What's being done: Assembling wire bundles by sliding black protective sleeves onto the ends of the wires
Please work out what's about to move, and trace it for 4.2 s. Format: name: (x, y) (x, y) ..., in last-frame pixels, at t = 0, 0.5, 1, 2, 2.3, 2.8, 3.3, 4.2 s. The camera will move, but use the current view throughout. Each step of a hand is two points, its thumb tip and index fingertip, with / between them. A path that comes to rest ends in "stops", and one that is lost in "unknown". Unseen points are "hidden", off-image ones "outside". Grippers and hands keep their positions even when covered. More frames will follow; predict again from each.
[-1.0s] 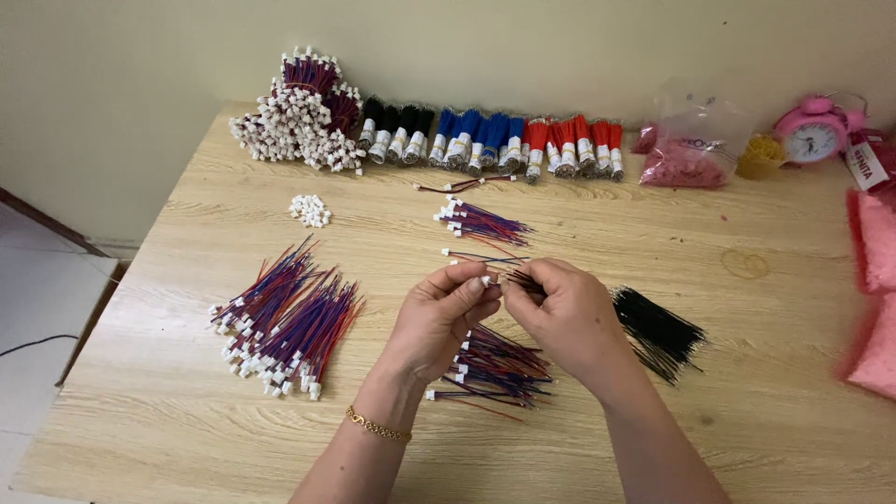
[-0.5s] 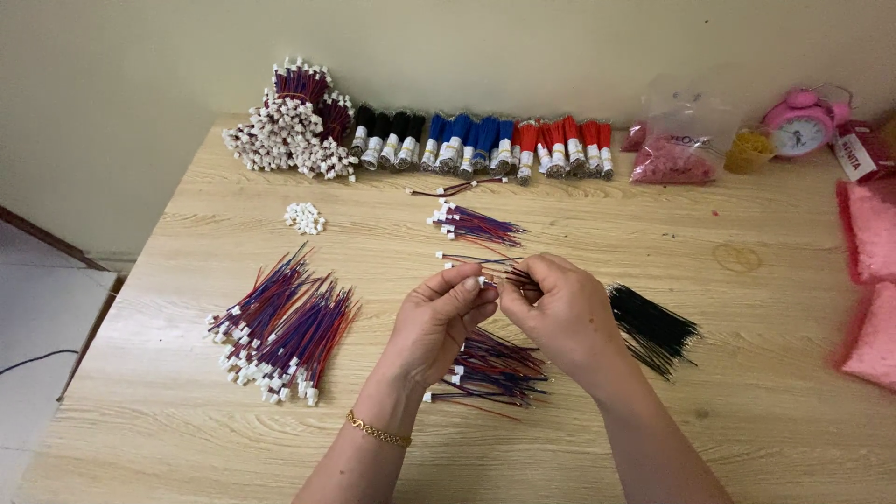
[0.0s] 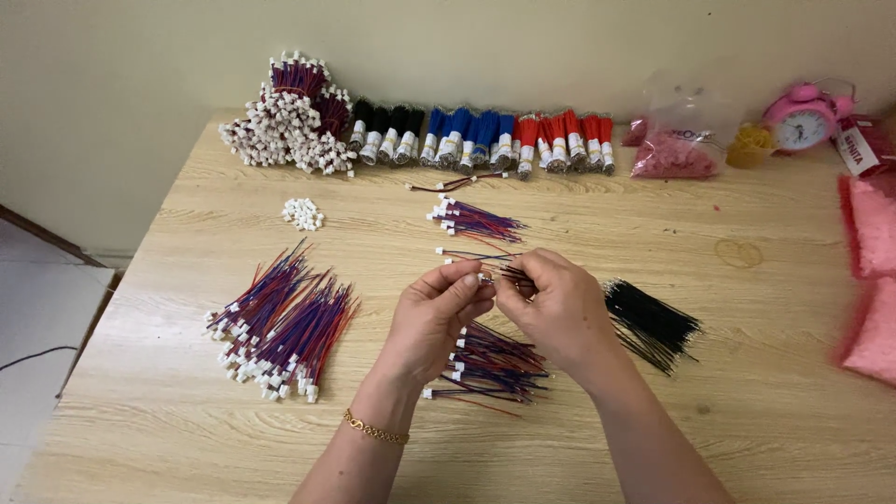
small bunch of black wires: (519, 279) (526, 279) (520, 287) (545, 270) (543, 274) (533, 288) (526, 290) (544, 257)
red and blue wire with white connector: (494, 280) (506, 280) (503, 284) (488, 310) (488, 310) (488, 310) (488, 310) hidden
red and blue wire with white connector: (483, 263) (483, 263) (483, 263) (470, 249) (483, 263) (498, 290) (498, 294) (483, 310)
left hand: (472, 279)/(477, 265) (478, 282)/(482, 269) (478, 289)/(481, 281) (458, 254)/(454, 246) (463, 258)/(467, 249) (476, 287)/(482, 276) (479, 291)/(485, 281) (442, 267)/(440, 255)
right hand: (499, 285)/(506, 287) (507, 287)/(512, 290) (496, 292)/(504, 294) (522, 271)/(520, 271) (520, 273)/(517, 278) (514, 285)/(510, 286) (508, 293)/(508, 301) (533, 257)/(529, 261)

